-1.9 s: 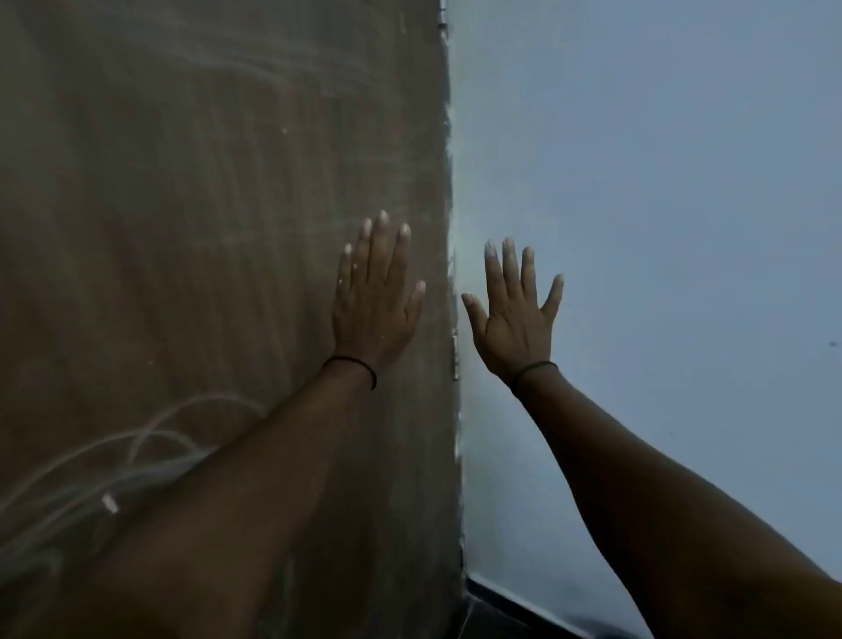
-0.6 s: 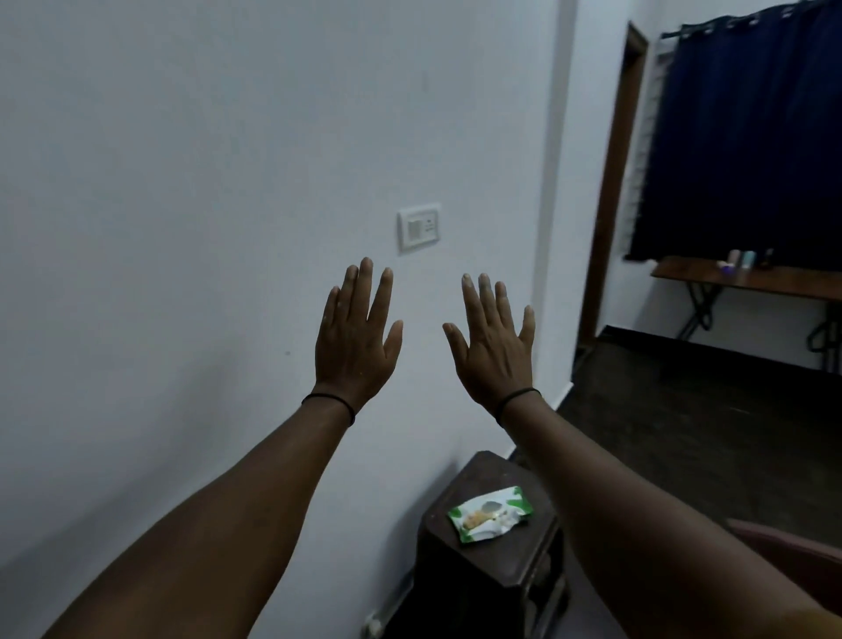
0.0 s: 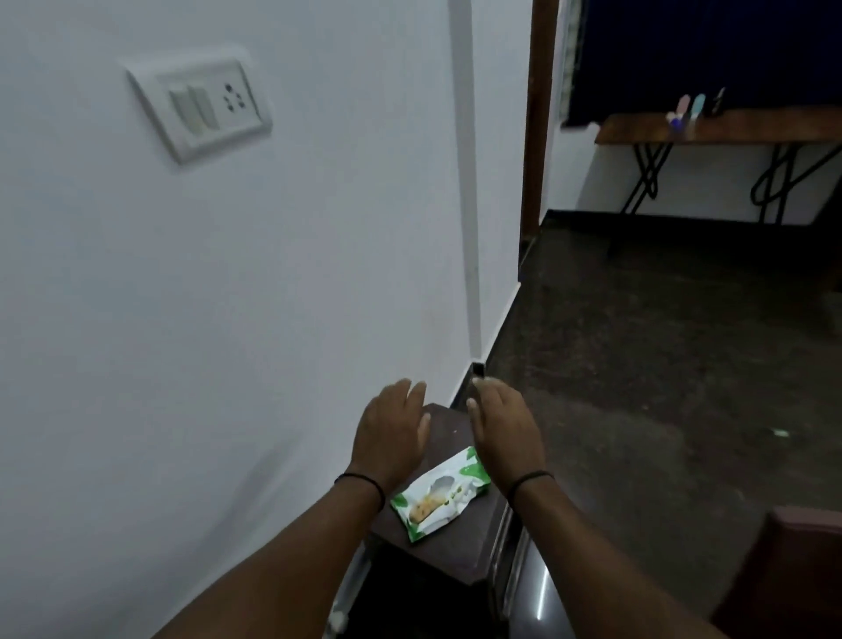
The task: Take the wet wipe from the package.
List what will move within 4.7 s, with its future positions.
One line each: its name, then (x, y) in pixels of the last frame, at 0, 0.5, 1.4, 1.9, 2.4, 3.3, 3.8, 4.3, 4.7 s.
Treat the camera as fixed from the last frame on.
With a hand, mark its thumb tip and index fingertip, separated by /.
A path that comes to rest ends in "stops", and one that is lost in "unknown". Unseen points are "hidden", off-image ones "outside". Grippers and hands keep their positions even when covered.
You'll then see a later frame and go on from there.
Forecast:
green and white wet wipe package: (441, 493) (443, 486) (436, 496) (448, 495) (445, 491) (453, 472) (454, 487) (445, 480) (427, 473)
left hand: (425, 424)/(419, 393) (428, 487)/(417, 473) (409, 513)/(407, 502) (410, 495)/(406, 488) (404, 491)/(403, 486) (427, 504)/(431, 494) (422, 511)/(426, 503) (414, 509)/(419, 503) (403, 507)/(409, 507)
right hand: (473, 404)/(476, 386) (450, 473)/(450, 475) (413, 509)/(421, 505) (423, 501)/(453, 492) (433, 490)/(439, 491) (456, 476)/(456, 474) (449, 496)/(452, 487) (443, 487)/(444, 482) (442, 477)/(438, 485)

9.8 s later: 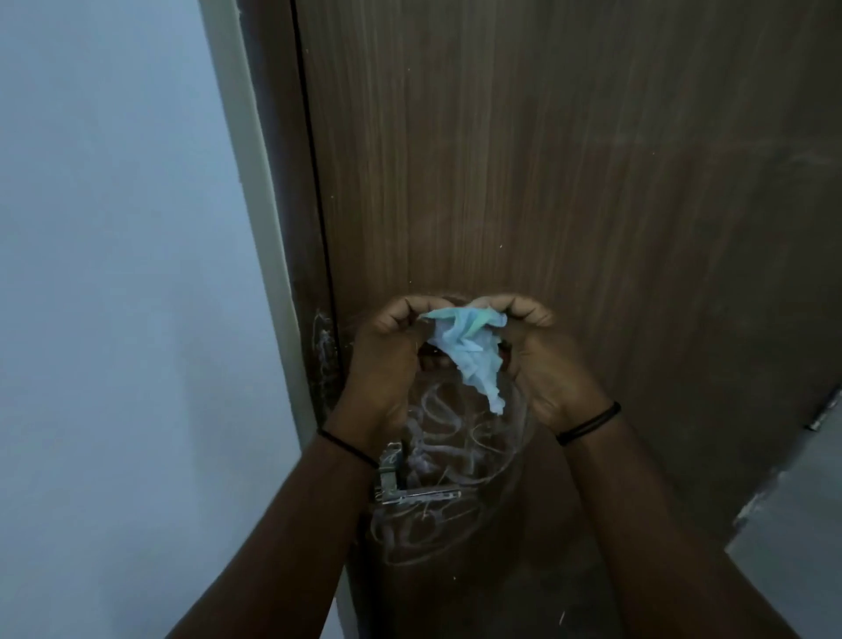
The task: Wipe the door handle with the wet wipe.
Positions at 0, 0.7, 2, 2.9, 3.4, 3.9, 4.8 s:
light blue wet wipe: (470, 345) (416, 415) (388, 452) (382, 458) (362, 453) (375, 450) (366, 464)
left hand: (436, 322)/(453, 315) (398, 410)/(396, 390) (376, 481)/(380, 479) (358, 493)/(366, 466) (356, 478)/(363, 451) (358, 476)/(363, 447) (348, 485)/(367, 487)
right hand: (482, 321)/(468, 317) (420, 420)/(418, 401) (396, 459)/(391, 451) (401, 460)/(391, 457) (372, 462)/(370, 463) (396, 454)/(380, 452) (378, 469)/(372, 471)

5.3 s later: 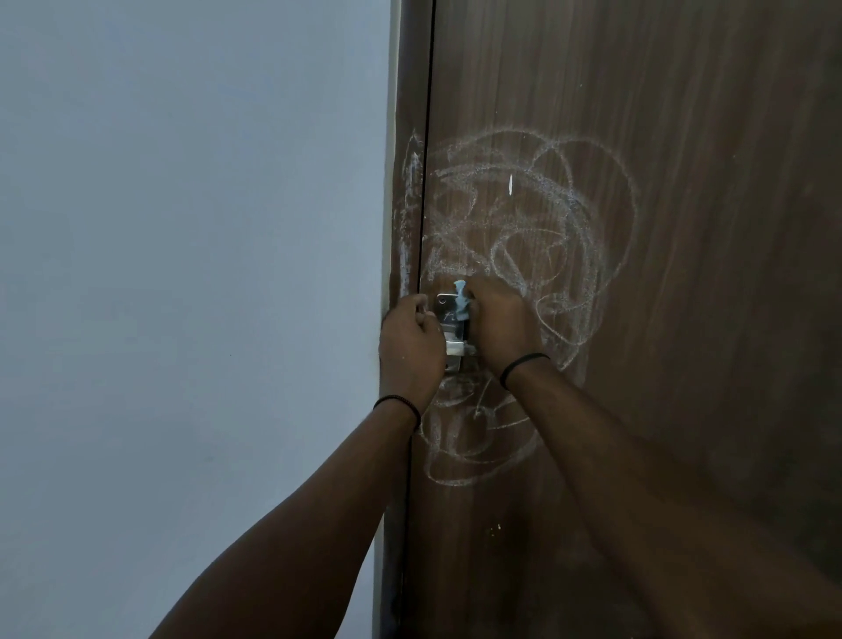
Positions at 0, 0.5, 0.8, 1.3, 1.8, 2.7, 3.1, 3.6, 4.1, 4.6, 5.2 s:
light blue wet wipe: (462, 299) (457, 301) (433, 297) (441, 301) (444, 317) (446, 327) (459, 323) (453, 296) (455, 316) (443, 337) (444, 338)
left hand: (421, 315)/(427, 297) (418, 319)/(426, 300) (415, 326)/(432, 311) (416, 329)/(428, 314) (418, 334)/(427, 315) (415, 332)/(430, 321) (419, 328)/(434, 333) (428, 334)/(445, 317) (427, 329)/(439, 302) (431, 339)/(446, 330) (426, 339)/(437, 329)
right hand: (481, 302)/(469, 302) (479, 307)/(467, 301) (437, 310)/(434, 305) (452, 308)/(447, 314) (456, 324)/(447, 326) (462, 322)/(454, 329) (471, 316)/(466, 320) (456, 299)/(449, 288) (462, 320)/(465, 321) (455, 333)/(448, 334) (456, 336)/(440, 341)

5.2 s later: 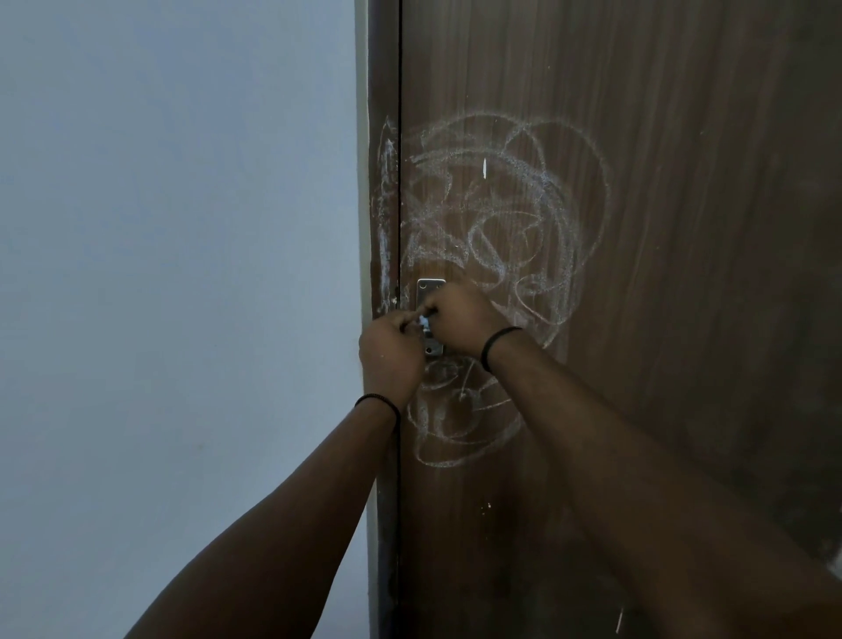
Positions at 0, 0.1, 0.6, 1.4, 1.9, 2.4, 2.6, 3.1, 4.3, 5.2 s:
light blue wet wipe: (425, 321) (426, 323) (409, 291) (423, 279) (433, 271) (447, 275) (454, 310) (428, 296) (415, 311) (413, 344)
left hand: (407, 323)/(418, 313) (405, 326)/(417, 316) (397, 323)/(408, 318) (395, 325)/(401, 296) (396, 324)/(402, 294) (403, 322)/(407, 292) (405, 325)/(408, 294) (405, 321)/(412, 295) (415, 309)/(421, 303) (416, 352)/(414, 348)
right hand: (437, 319)/(422, 324) (437, 319)/(430, 327) (430, 292)/(417, 293) (413, 297)/(415, 303) (441, 271)/(447, 284) (457, 273)/(459, 285) (452, 313)/(459, 322) (440, 295)/(431, 295) (428, 302)/(417, 308) (478, 299)/(467, 303)

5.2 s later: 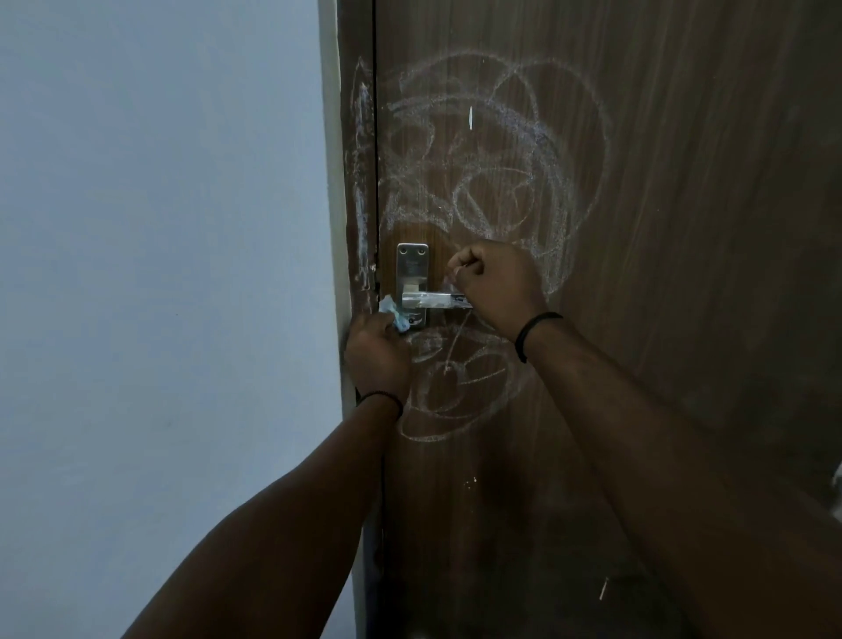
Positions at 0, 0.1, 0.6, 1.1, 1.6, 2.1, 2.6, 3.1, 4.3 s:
light blue wet wipe: (393, 314) (396, 321) (395, 320) (445, 315) (445, 317) (438, 332) (422, 321) (423, 327) (396, 311)
left hand: (396, 323)/(394, 318) (395, 329)/(394, 323) (394, 332)/(399, 329) (430, 317)/(425, 316) (438, 316)/(438, 308) (433, 340)/(442, 336) (389, 332)/(402, 337) (389, 324)/(394, 314) (367, 310)/(392, 324)
right hand: (462, 265)/(450, 269) (466, 269)/(458, 274) (495, 277)/(484, 279) (523, 283)/(510, 283) (515, 297)/(506, 302) (436, 332)/(443, 336) (424, 318)/(427, 321) (427, 327)/(426, 333) (399, 325)/(401, 330)

